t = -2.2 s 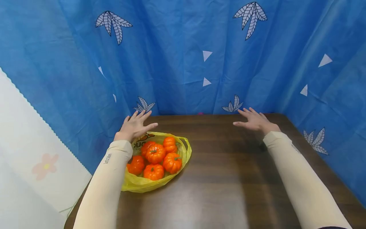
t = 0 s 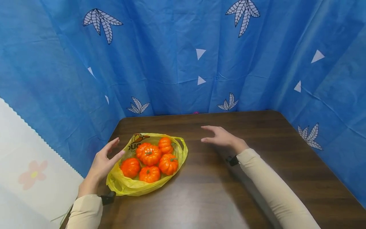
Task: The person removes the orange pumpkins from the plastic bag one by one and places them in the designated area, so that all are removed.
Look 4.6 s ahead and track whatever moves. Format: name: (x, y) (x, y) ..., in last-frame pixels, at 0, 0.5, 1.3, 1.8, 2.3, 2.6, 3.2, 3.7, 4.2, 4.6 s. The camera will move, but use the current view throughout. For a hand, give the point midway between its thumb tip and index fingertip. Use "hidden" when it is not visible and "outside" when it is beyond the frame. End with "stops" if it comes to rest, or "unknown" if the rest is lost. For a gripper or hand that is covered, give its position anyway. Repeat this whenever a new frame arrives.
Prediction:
yellow plastic bag: (148, 165) (148, 165) (149, 166) (151, 164) (156, 162) stops
small orange pumpkin: (168, 164) (168, 164) (168, 164) (168, 164) (168, 164) (176, 160) (176, 159) (177, 158) (178, 154) (179, 151)
left hand: (119, 146) (119, 152) (118, 156) (122, 154) (127, 152) (126, 152) (124, 154) stops
right hand: (201, 134) (193, 141) (182, 150) (177, 153) (177, 154) (177, 155) (176, 159) (176, 160) (178, 157) (180, 153)

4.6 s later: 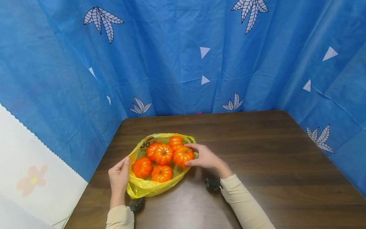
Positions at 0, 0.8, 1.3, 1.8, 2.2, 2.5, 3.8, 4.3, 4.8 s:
small orange pumpkin: (184, 157) (197, 144) (205, 141) (214, 138) (219, 137) (220, 138) stops
right hand: (184, 156) (198, 143) (206, 139) (216, 137) (221, 136) (222, 136) (223, 138) (222, 136) (208, 136)

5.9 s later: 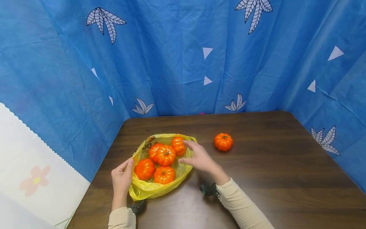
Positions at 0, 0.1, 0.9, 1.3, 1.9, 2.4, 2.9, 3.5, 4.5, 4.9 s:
small orange pumpkin: (166, 155) (166, 155) (167, 155) (167, 155) (167, 155) (167, 155) (167, 156) (171, 153) (192, 137) (205, 131)
right hand: (180, 152) (178, 153) (171, 157) (171, 157) (170, 157) (171, 158) (172, 157) (176, 154) (197, 139) (211, 134)

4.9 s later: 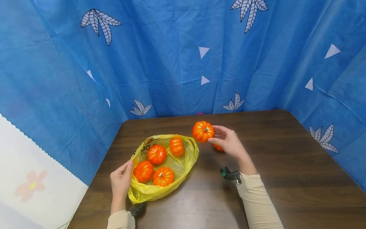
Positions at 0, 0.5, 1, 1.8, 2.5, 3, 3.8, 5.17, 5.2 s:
small orange pumpkin: (203, 132) (215, 129) (226, 128) (239, 132) (243, 140) (241, 143) stops
right hand: (209, 134) (222, 131) (234, 130) (247, 134) (250, 141) (248, 144) (248, 144) (230, 135) (229, 135)

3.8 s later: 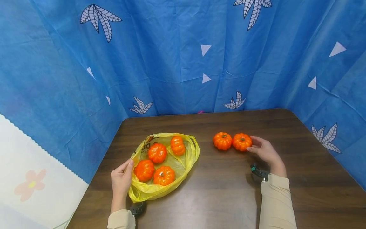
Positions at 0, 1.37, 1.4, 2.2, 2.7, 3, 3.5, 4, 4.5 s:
right hand: (249, 143) (231, 134) (230, 134) (184, 154) (171, 164) (168, 169) (167, 174) stops

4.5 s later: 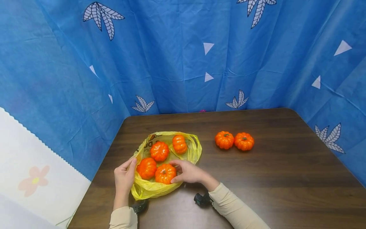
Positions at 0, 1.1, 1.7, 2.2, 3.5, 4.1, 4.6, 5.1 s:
small orange pumpkin: (166, 174) (166, 170) (169, 165) (174, 160) (194, 146) (206, 139) (212, 136) (219, 134)
right hand: (168, 174) (169, 168) (172, 164) (178, 158) (198, 145) (211, 139) (217, 136) (225, 133)

